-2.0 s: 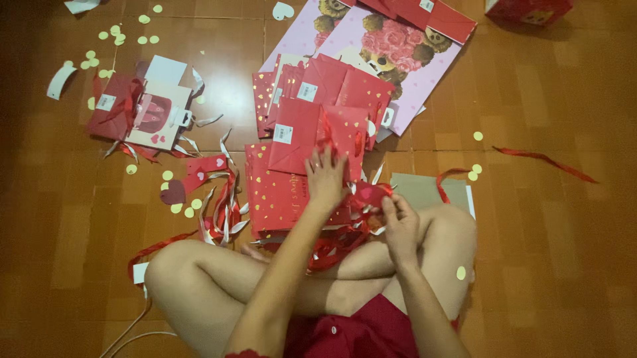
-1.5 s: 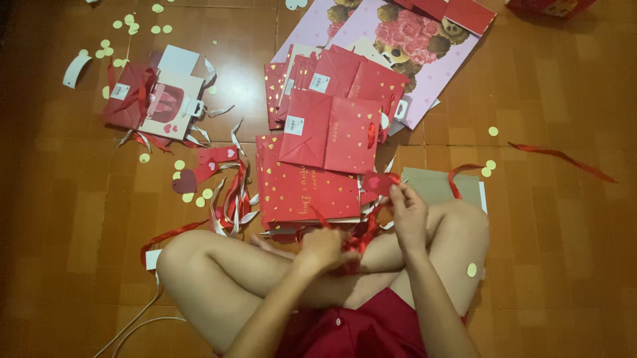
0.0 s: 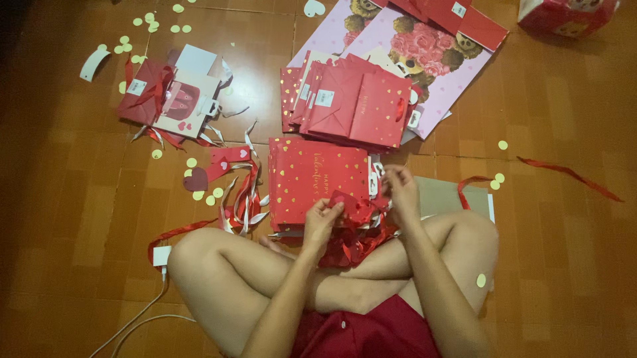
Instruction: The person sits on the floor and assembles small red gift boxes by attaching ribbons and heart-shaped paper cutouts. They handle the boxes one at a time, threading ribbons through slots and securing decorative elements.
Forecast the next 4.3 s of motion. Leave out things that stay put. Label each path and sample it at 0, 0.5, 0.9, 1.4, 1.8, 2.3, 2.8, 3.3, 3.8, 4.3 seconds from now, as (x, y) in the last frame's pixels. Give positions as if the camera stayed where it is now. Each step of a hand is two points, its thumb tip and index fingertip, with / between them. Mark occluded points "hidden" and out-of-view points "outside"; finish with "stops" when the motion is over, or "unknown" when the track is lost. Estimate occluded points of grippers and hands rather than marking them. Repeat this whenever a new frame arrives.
red satin ribbon: (379, 195) (354, 194) (337, 183) (346, 174) (346, 174) (342, 168) (342, 168) (339, 168) (339, 174) (352, 165)
red heart-shaped paper tag: (341, 202) (330, 199) (311, 181) (324, 173) stops
left hand: (340, 203)/(341, 204) (327, 198)/(327, 198) (308, 177)/(307, 176) (345, 208)/(353, 189) (352, 215)/(355, 200) (347, 202)/(344, 199) (348, 202)/(347, 199) (347, 202)/(347, 197) (351, 204)/(350, 200) (351, 204)/(346, 193)
right hand: (390, 170)/(385, 168) (346, 215)/(348, 207) (351, 215)/(345, 215) (350, 214)/(349, 204) (357, 216)/(356, 207) (368, 204)/(368, 195) (366, 205)/(363, 199) (365, 200)/(358, 197) (363, 201)/(360, 196) (362, 203)/(364, 200)

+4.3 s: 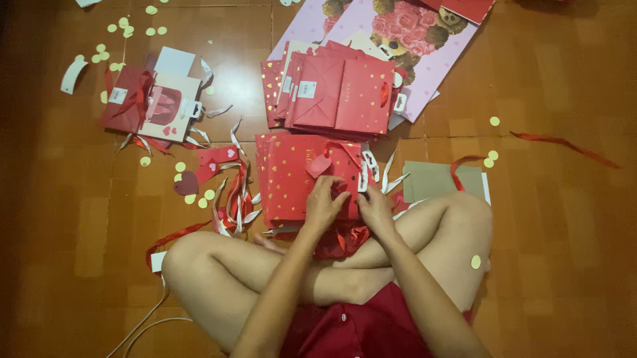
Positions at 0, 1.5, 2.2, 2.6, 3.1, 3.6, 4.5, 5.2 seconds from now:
red gift bag with gold hearts: (314, 180) (315, 179) (308, 181) (307, 181) (309, 186) (310, 192) (310, 205) (311, 205)
red satin ribbon: (344, 154) (347, 174) (336, 173) (336, 186) (337, 197) (335, 204) (333, 214) (335, 213)
left hand: (346, 194)/(340, 184) (341, 187)/(334, 183) (329, 154)/(333, 153) (336, 171)/(337, 171) (338, 184)/(336, 190) (335, 184)/(334, 194) (342, 188)/(346, 198) (332, 178)/(343, 197)
right hand: (358, 191)/(360, 188) (364, 183)/(367, 178) (356, 182)/(357, 183) (358, 182)/(357, 179) (357, 194)/(360, 192) (358, 204)/(359, 200) (354, 186)/(347, 185) (355, 187)/(351, 185)

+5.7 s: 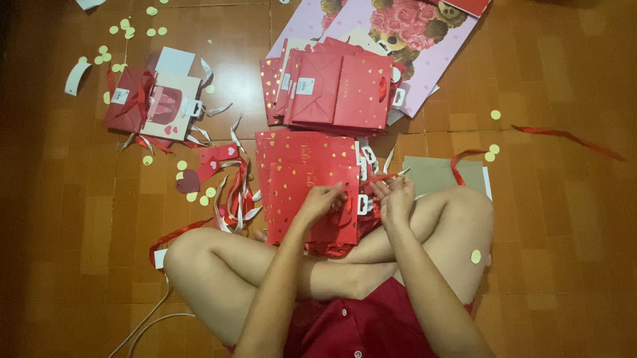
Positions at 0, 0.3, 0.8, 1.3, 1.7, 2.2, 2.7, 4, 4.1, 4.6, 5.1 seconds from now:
red gift bag with gold hearts: (314, 203) (314, 204) (312, 196) (320, 184) (325, 199) (316, 156) (303, 172) stops
red satin ribbon: (378, 180) (378, 179) (353, 189) (347, 191) hidden hidden hidden hidden hidden hidden hidden
red satin ribbon: hidden hidden hidden hidden hidden hidden hidden (357, 196) (354, 196) (345, 187) (341, 187)
left hand: (342, 182)/(345, 199) (362, 219)/(341, 203) (343, 194)/(334, 173) (331, 205)/(336, 174) (330, 196)/(340, 180) (322, 181)/(325, 166) (347, 189)/(332, 173) (332, 180)/(332, 173) (333, 180)/(332, 173) (334, 181)/(332, 177) (331, 180)/(330, 179)
right hand: (400, 171)/(393, 170) (401, 171)/(396, 170) (362, 186)/(359, 185) (360, 200)/(352, 192) (371, 202)/(364, 164) (362, 175)/(359, 173) (348, 207)/(347, 191) (379, 191)/(370, 189) (368, 192)/(361, 189) (346, 181)/(350, 176) (346, 187)/(348, 184)

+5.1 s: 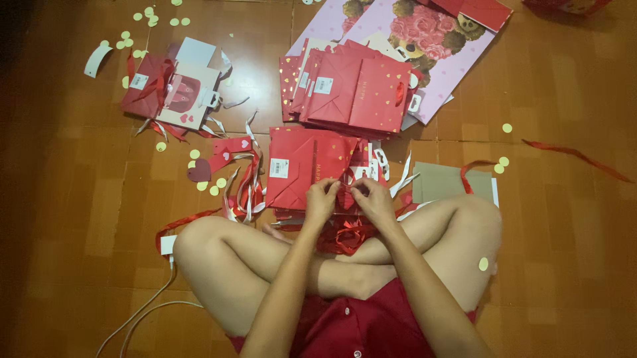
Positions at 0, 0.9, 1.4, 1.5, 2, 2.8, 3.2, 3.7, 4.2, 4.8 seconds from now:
red gift bag with gold hearts: (312, 173) (311, 175) (312, 172) (314, 173) (315, 173) (311, 175) (309, 179) (311, 191) stops
red satin ribbon: (347, 189) (345, 197) (344, 186) (343, 181) (340, 172) (347, 187) (346, 188) (341, 199) (342, 194) (383, 169)
left hand: (338, 181)/(336, 180) (339, 183)/(337, 178) (340, 181)/(339, 181) (333, 172)/(333, 172) (326, 142)/(327, 144) (347, 169)/(347, 166) (345, 172)/(343, 172) (348, 174)/(347, 175) (329, 161)/(340, 169) (348, 185)/(343, 179)
right hand: (352, 190)/(354, 186) (350, 191)/(352, 187) (350, 196)/(351, 175) (353, 195)/(351, 180) (358, 199)/(350, 187) (354, 179)/(360, 165) (355, 185)/(356, 164) (353, 178)/(353, 173) (381, 170)/(377, 168) (404, 166)/(400, 164)

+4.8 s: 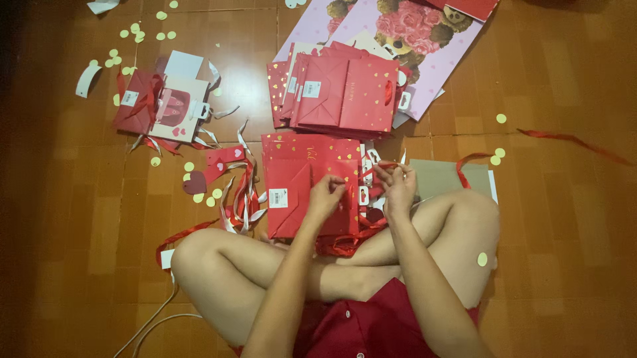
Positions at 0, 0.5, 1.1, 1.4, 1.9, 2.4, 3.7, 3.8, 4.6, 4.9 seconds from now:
red gift bag with gold hearts: (313, 198) (311, 196) (314, 185) (315, 185) (302, 192) (337, 184) (354, 95) stops
red satin ribbon: (381, 167) (355, 184) (349, 181) (353, 183) (338, 182) (348, 182) (387, 112) stops
red satin ribbon: hidden hidden hidden hidden hidden hidden hidden hidden (344, 229) (334, 175)
left hand: (346, 185)/(341, 180) (347, 187)/(339, 175) (344, 189)/(338, 169) (343, 187)/(336, 167) (331, 186)/(326, 164) (336, 186)/(329, 161) (341, 191)/(343, 184) (341, 191)/(341, 183) (347, 211)/(347, 214) (327, 189)/(336, 187)
right hand: (401, 163)/(397, 162) (372, 183)/(367, 185) (351, 198)/(352, 195) (376, 189)/(369, 179) (350, 217)/(349, 213) (373, 189)/(380, 177) (377, 190)/(372, 181) (374, 194)/(370, 186) (362, 197)/(366, 197) (346, 205)/(350, 194)

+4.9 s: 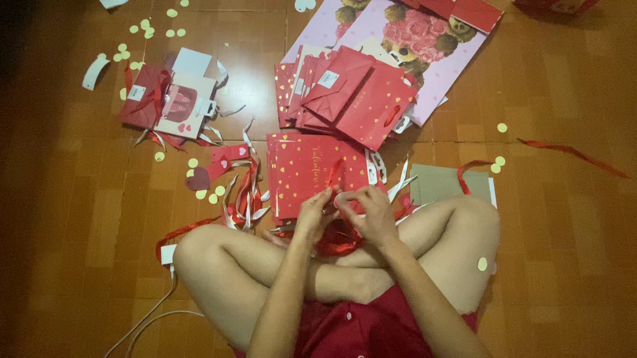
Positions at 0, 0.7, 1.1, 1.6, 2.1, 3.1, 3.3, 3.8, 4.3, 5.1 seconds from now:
red satin ribbon: (335, 177) (343, 187) (346, 174) (349, 189) (335, 163) stops
red heart-shaped paper tag: (343, 203) (345, 196) (351, 195) (325, 163) (326, 165) stops
left hand: (328, 191)/(337, 190) (330, 188)/(344, 175) (350, 184)/(352, 178) (332, 159)/(331, 154) (327, 172)/(323, 167) (343, 198)/(346, 175) (359, 201)/(362, 181) (350, 203)/(350, 193) (352, 208)/(351, 199) (352, 194)/(349, 192)
right hand: (346, 208)/(351, 197) (351, 190)/(354, 186) (364, 189)/(360, 192) (364, 194)/(359, 191) (362, 200)/(359, 202) (364, 201)/(362, 194) (367, 197)/(362, 197) (367, 203)/(368, 193) (366, 200)/(368, 191) (368, 197)/(366, 193)

